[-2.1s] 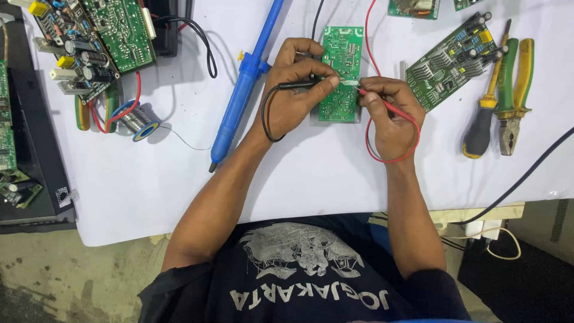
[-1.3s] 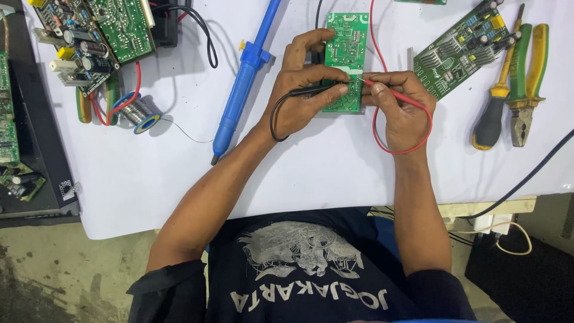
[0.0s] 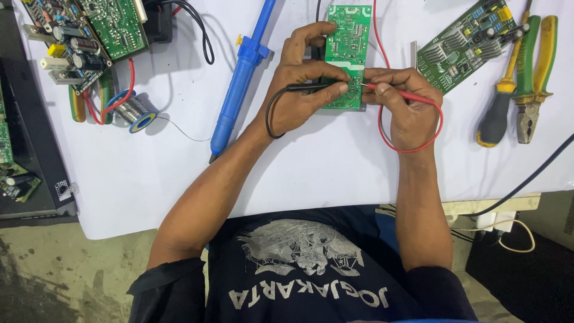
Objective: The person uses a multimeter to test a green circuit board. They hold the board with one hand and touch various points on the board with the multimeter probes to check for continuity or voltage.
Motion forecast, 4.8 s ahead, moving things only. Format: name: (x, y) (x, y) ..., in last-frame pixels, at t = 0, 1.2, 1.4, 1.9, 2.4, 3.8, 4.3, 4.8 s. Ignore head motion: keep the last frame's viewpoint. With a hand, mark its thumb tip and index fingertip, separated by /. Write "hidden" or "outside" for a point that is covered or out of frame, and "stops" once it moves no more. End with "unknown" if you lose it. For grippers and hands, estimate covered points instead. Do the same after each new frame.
small green circuit board with white stripe: (345, 58) (351, 58) (352, 57) (353, 58) (352, 51) (358, 37) stops
black multimeter probe: (317, 86) (318, 85) (321, 88) (321, 89) (314, 82) (306, 72) stops
left hand: (346, 85)/(349, 77) (351, 89)/(352, 80) (353, 94)/(356, 85) (353, 92)/(357, 82) (346, 86)/(349, 78) (338, 76)/(338, 67) stops
right hand: (379, 85)/(377, 83) (382, 82)/(378, 83) (377, 82)/(375, 83) (376, 84)/(374, 83) (375, 80)/(374, 75) (371, 80)/(372, 75) (363, 83)/(366, 76) (371, 79)/(373, 76)

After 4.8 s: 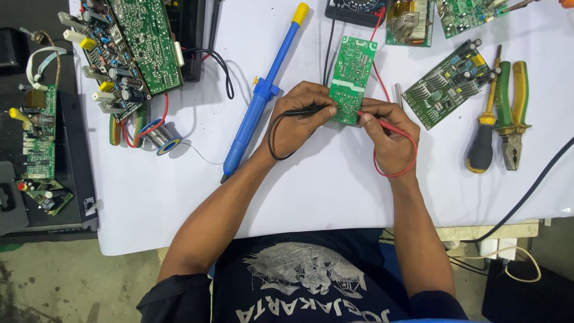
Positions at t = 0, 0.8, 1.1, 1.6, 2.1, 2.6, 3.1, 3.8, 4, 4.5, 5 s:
black multimeter probe: (310, 110) (313, 110) (309, 109) (305, 111) (304, 111) (300, 111) (299, 113) (297, 107) stops
red multimeter probe: (382, 124) (381, 122) (384, 122) (380, 126) (369, 130) (375, 126) (371, 126) stops
left hand: (336, 110)/(335, 104) (337, 109)/(338, 103) (335, 108)/(335, 103) (334, 111)/(334, 107) (331, 111)/(333, 108) (328, 112)/(330, 111) (327, 117)/(328, 113) (328, 111)/(329, 109) (325, 107)/(327, 107) stops
right hand: (364, 114)/(365, 112) (362, 113)/(363, 111) (365, 112)/(366, 109) (362, 116)/(364, 113) (352, 122)/(353, 116) (357, 117)/(359, 113) (352, 120)/(357, 113) (353, 120)/(355, 113) stops

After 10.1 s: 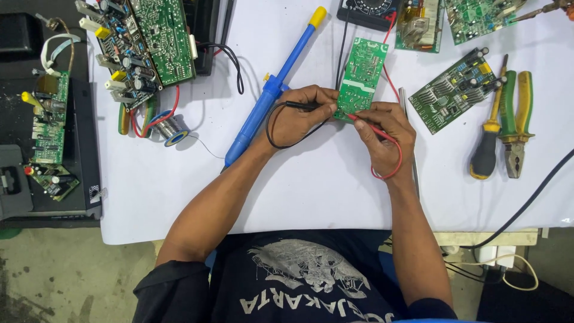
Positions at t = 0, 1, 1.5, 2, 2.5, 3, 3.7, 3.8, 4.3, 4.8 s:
red multimeter probe: (370, 127) (372, 130) (374, 131) (373, 131) (376, 129) (382, 127) stops
right hand: (357, 120)/(358, 113) (360, 123)/(359, 116) (361, 122)/(360, 117) (360, 124)/(360, 118) (362, 121)/(362, 116) (368, 120)/(367, 115) stops

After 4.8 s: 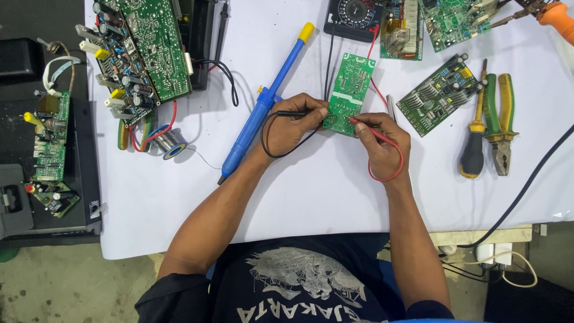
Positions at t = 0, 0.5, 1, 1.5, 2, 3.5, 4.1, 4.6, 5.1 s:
black multimeter probe: (299, 113) (309, 108) (313, 87) (319, 92) stops
red multimeter probe: (371, 131) (386, 112) (393, 85) (393, 88) (390, 89) stops
left hand: (325, 111)/(325, 111) (334, 98)/(329, 95) (341, 77)/(338, 77) (344, 81)/(342, 77) (345, 84)/(344, 79) (347, 81)/(346, 78) (344, 85)/(345, 83) stops
right hand: (358, 123)/(357, 120) (372, 104)/(376, 99) (381, 75)/(381, 75) (376, 81)/(374, 80) (373, 81)/(372, 79) (369, 86)/(369, 82) stops

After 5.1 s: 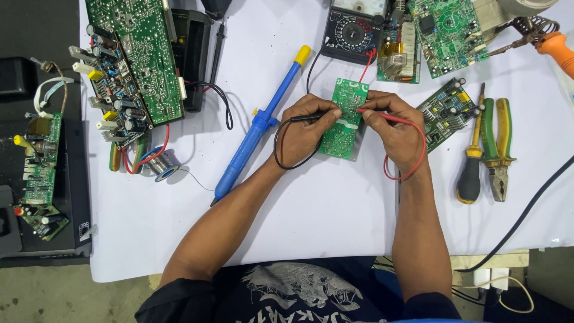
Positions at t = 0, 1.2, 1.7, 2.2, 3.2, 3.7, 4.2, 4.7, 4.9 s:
black multimeter probe: (312, 117) (312, 115) (311, 116) (315, 117) (313, 115) (309, 118) (321, 137) (341, 153) (343, 151)
red multimeter probe: (384, 116) (382, 115) (383, 116) (384, 114) (382, 111) (388, 109) (369, 124) (361, 126) (367, 123)
left hand: (340, 112)/(340, 110) (339, 106)/(338, 104) (337, 106)/(337, 104) (341, 109)/(341, 105) (340, 106)/(339, 99) (333, 107)/(330, 103) (351, 154)/(357, 148) (367, 183)/(378, 178) (368, 172)/(377, 168)
right hand: (365, 111)/(366, 106) (365, 109)/(366, 105) (365, 111)/(365, 108) (367, 107)/(365, 106) (366, 104)/(366, 101) (376, 97)/(376, 92) (360, 119)/(354, 109) (351, 119)/(344, 109) (354, 117)/(349, 107)

